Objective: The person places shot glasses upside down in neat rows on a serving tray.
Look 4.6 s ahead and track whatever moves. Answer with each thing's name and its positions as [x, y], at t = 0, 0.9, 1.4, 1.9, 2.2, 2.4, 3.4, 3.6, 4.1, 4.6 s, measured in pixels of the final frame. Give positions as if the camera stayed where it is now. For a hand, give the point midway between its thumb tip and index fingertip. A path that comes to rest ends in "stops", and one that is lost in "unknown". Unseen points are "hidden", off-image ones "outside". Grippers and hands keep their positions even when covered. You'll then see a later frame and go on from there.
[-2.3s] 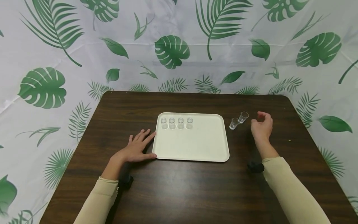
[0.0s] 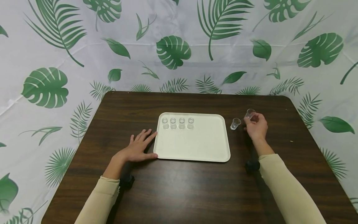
clear shot glass: [249, 115] [243, 103] [225, 110] [208, 119] [203, 123] stops
right hand: [250, 116] [246, 105] [227, 111] [211, 120] [207, 122] [205, 123] [203, 123] [204, 121] [222, 114] [251, 119]

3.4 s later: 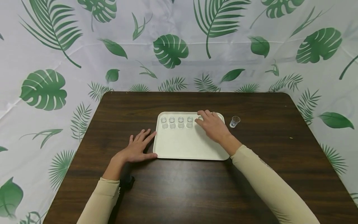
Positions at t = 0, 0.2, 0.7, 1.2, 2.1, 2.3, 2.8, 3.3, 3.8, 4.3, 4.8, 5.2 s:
clear shot glass: [234, 122] [234, 122] [234, 122] [234, 122] [234, 122] [234, 122] [235, 122] [240, 120] [240, 118] [234, 116] [222, 119] [216, 121]
right hand: [202, 122] [202, 120] [220, 112] [250, 116] [237, 124] [236, 124] [236, 124] [240, 122] [242, 120] [237, 118] [225, 119] [217, 120]

